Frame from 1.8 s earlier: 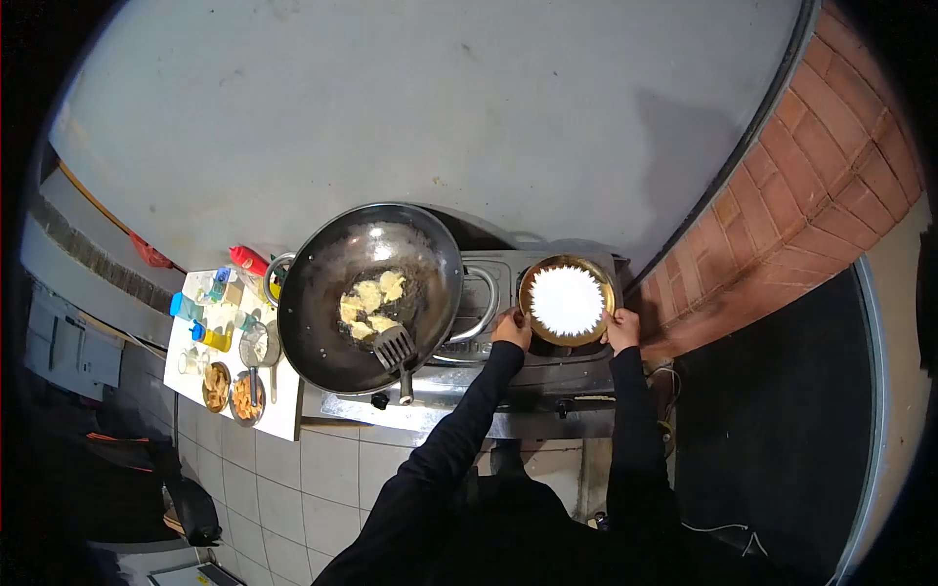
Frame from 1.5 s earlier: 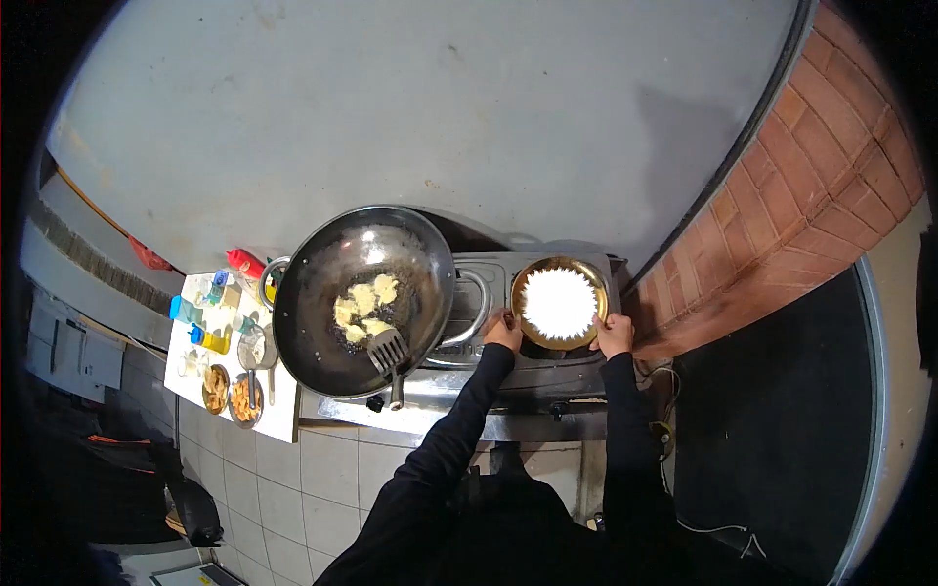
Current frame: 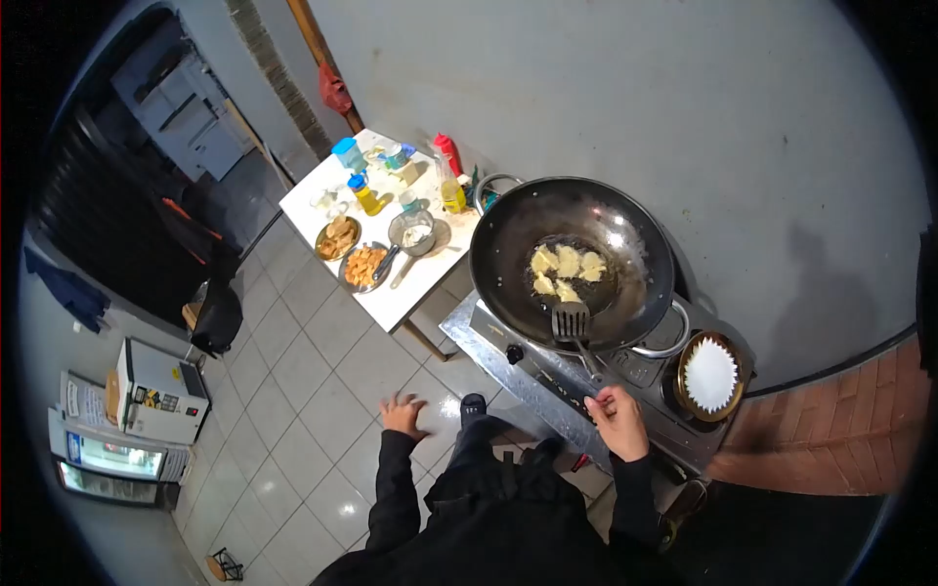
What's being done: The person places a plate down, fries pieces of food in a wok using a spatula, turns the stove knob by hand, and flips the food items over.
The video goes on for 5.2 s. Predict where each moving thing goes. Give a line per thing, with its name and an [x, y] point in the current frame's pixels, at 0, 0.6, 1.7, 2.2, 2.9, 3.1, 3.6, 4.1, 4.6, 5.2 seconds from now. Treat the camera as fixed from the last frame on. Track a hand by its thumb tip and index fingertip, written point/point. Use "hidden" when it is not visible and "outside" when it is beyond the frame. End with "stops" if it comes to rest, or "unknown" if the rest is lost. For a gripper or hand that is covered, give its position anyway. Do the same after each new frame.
slotted metal spatula: [576, 334] [577, 334] [596, 297] [583, 296] [548, 290] [573, 304] [602, 287] [573, 277] [563, 278] [558, 275]
small battered fritter: [544, 286] [544, 286] [544, 286] [527, 265] [509, 244] [504, 237] [476, 206] stops
oblong battered fritter: [567, 292] [567, 292] [567, 292] [538, 277] [513, 240] [510, 235] [460, 196] stops
left hand: [433, 409]/[424, 393] [422, 231]/[430, 226] [483, 170]/[483, 165] stops
right hand: [588, 406]/[600, 398] [587, 363]/[597, 355] [614, 291]/[611, 286] [600, 298]/[599, 292] [542, 288]/[545, 278] [569, 299]/[574, 291] [606, 284]/[608, 277] [585, 281]/[585, 273] [572, 278]/[573, 271] [566, 276]/[567, 267]

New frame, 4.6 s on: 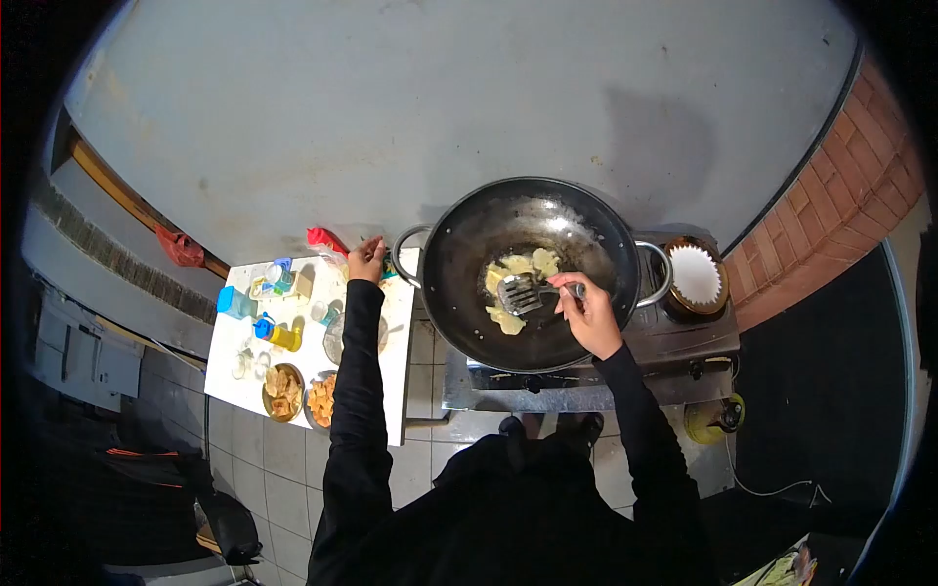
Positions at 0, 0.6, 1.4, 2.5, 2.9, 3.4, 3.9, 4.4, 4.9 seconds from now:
slotted metal spatula: [533, 292] [530, 293] [554, 300] [513, 289] [510, 294] [526, 295] [510, 284] [492, 277] [506, 273]
angular battered fritter: [495, 278] [495, 278] [495, 278] [495, 278] [495, 278] [483, 281] [466, 271] [453, 266] [473, 272]
small battered fritter: [497, 314] [497, 314] [497, 314] [497, 314] [497, 314] [470, 311] [457, 301] [447, 296] [497, 301]
oblong battered fritter: [510, 322] [510, 322] hidden hidden hidden [544, 307] stops
left hand: [383, 241]/[380, 236] [381, 244]/[379, 238] [391, 252]/[387, 241] [364, 237]/[357, 243] [345, 244]/[347, 243] [362, 259]/[365, 252] [359, 260]/[363, 254] [358, 258]/[360, 252] [349, 262]/[352, 255]
right hand: [564, 291]/[559, 285] [561, 295]/[557, 287] [577, 302]/[575, 294] [539, 286]/[534, 281] [539, 286]/[537, 282] [545, 276]/[548, 277] [544, 263]/[541, 262] [528, 263]/[523, 261] [538, 253]/[535, 252]

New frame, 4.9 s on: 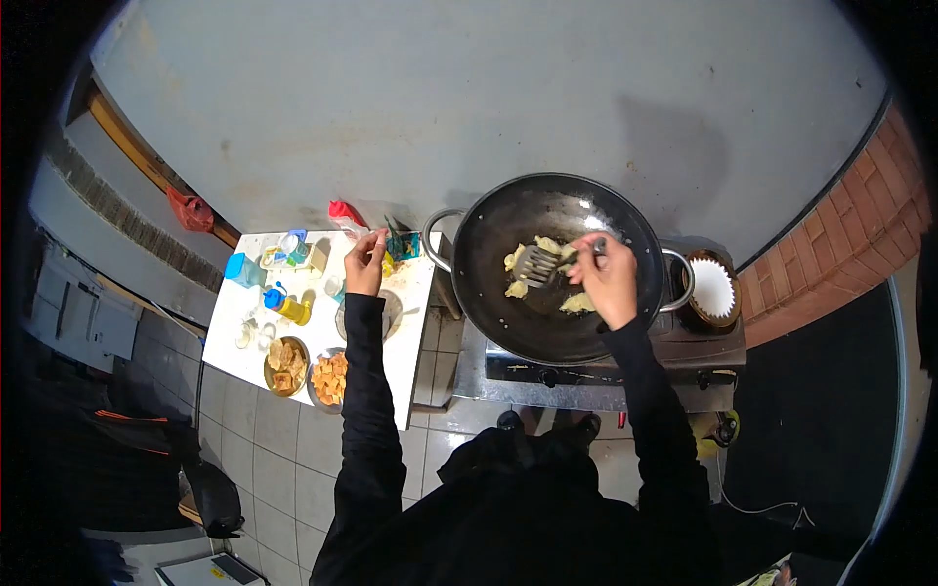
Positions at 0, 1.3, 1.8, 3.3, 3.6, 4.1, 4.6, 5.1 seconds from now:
slotted metal spatula: [548, 264] [593, 270] [554, 274] [582, 250] [594, 247] [590, 243] [588, 247] [572, 242]
knobbly battered fritter: [571, 256] [571, 256] [571, 256] [559, 240] [567, 235] [561, 237] stops
angular battered fritter: [514, 259] [526, 279] stops
left hand: [383, 236]/[385, 229] [410, 246]/[410, 241] [409, 224]/[408, 220] stops
right hand: [582, 247]/[579, 246] [629, 251]/[627, 252] [586, 264]/[584, 263] [627, 234]/[623, 233] [645, 235]/[639, 235] [643, 229]/[639, 231] [621, 232]/[621, 234] [609, 222]/[609, 225]

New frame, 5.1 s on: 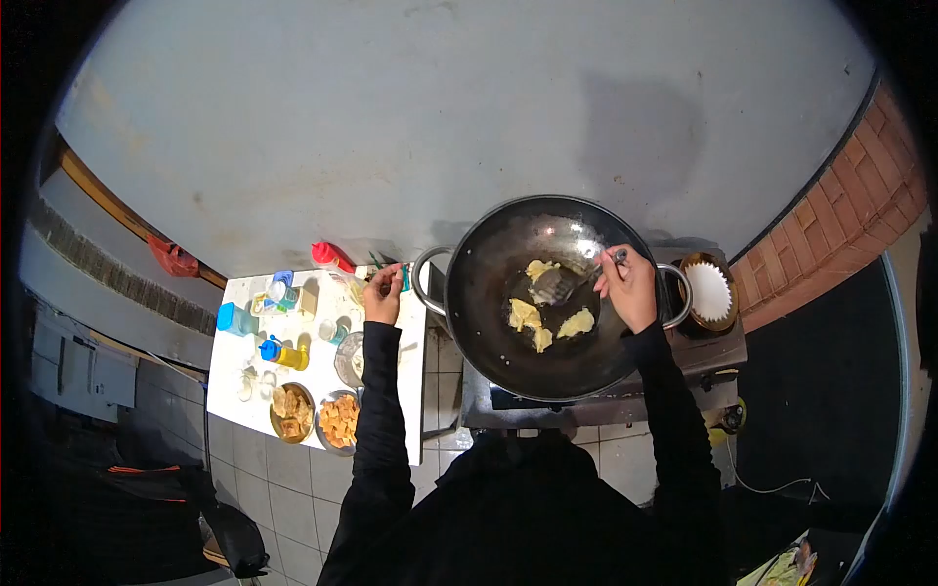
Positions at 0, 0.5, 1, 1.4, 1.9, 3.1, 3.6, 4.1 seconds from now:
slotted metal spatula: [567, 280] [559, 283] [572, 272] [592, 304] [592, 289] [560, 288] [551, 272] [545, 276]
knobbly battered fritter: [548, 271] [547, 268] [568, 254] [579, 275] [566, 281] [574, 289] stops
oval battered fritter: [538, 274] [540, 278] [541, 282] [542, 281] [542, 281] [529, 280] [515, 270] hidden
right hand: [604, 256]/[604, 258] [599, 251]/[596, 257] [625, 239]/[622, 250] [633, 255]/[633, 264] [631, 261]/[631, 270] [586, 259]/[588, 262] [583, 248]/[586, 253] [568, 251]/[571, 255]

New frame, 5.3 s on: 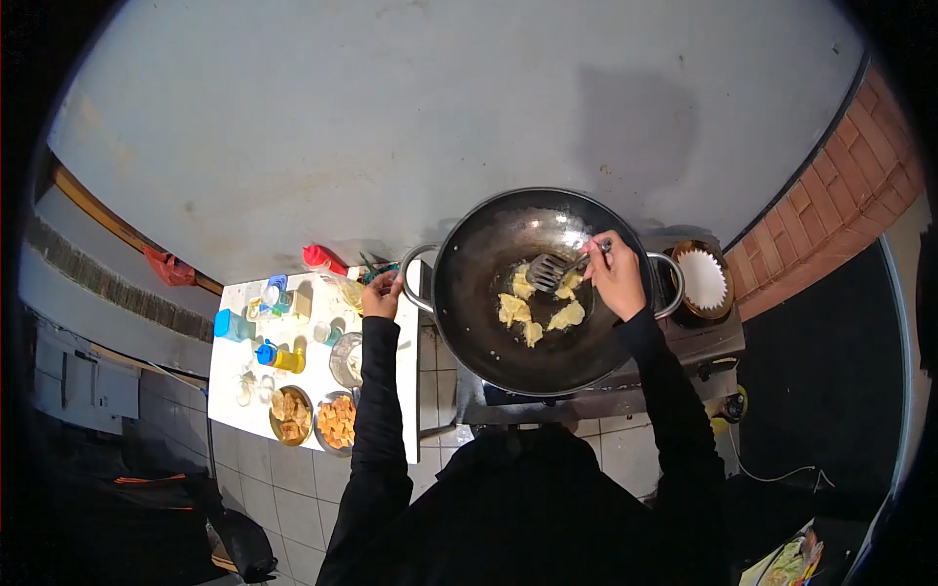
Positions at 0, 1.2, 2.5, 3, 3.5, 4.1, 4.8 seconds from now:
slotted metal spatula: [557, 268] [591, 285] [588, 284] [599, 314] [591, 314] [616, 293] [597, 299]
oval battered fritter: [523, 281] [542, 274] stops
left hand: [402, 276]/[398, 274] [401, 278]/[393, 270] [403, 285]/[396, 273] [405, 285]/[396, 272] [404, 284]/[398, 271] [404, 283]/[398, 271] [379, 274]/[377, 268]
right hand: [591, 248]/[594, 249] [620, 258]/[621, 261] [613, 254]/[617, 256] [627, 278]/[631, 281] [619, 290]/[623, 291] [648, 277]/[648, 277] [638, 286]/[632, 288]

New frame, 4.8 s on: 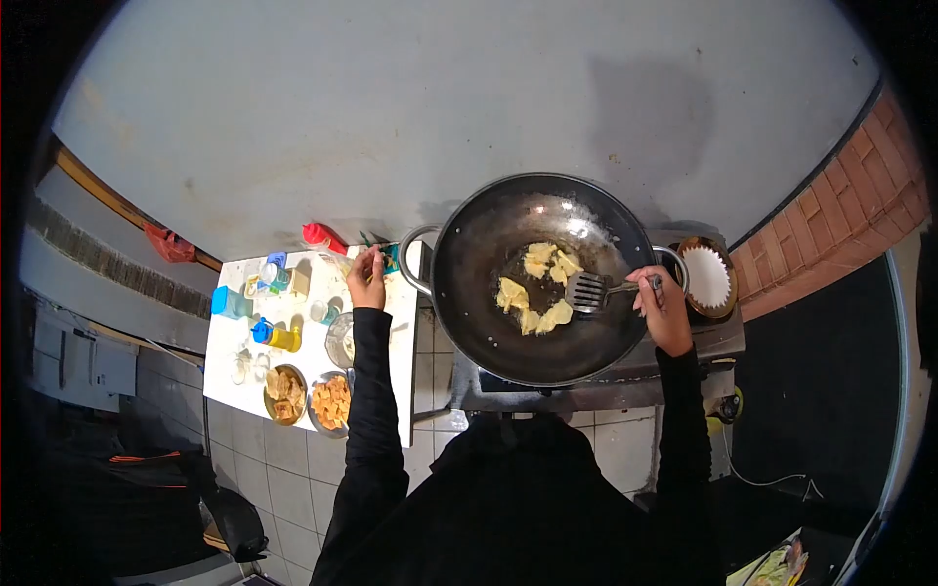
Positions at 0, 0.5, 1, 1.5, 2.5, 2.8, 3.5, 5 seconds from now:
slotted metal spatula: [599, 290] [593, 287] [561, 288] [567, 300] [580, 320] [582, 324] [597, 326] [583, 305]
oblong battered fritter: [554, 316] [554, 316] [554, 316] [560, 339] [545, 328] [550, 318] [559, 305] [559, 305]
left hand: [378, 254]/[376, 247] [385, 255]/[381, 247] [385, 258]/[382, 249] [385, 259]/[381, 249] [388, 259]/[384, 249] [394, 260]/[390, 251] [398, 262]/[392, 251] [392, 257]/[383, 249]
right hand: [643, 279]/[637, 281] [639, 286]/[633, 283] [610, 276]/[602, 274] [622, 273]/[613, 274] [615, 299]/[619, 300] [610, 304]/[617, 303] [628, 301]/[633, 297] [617, 294]/[620, 289]

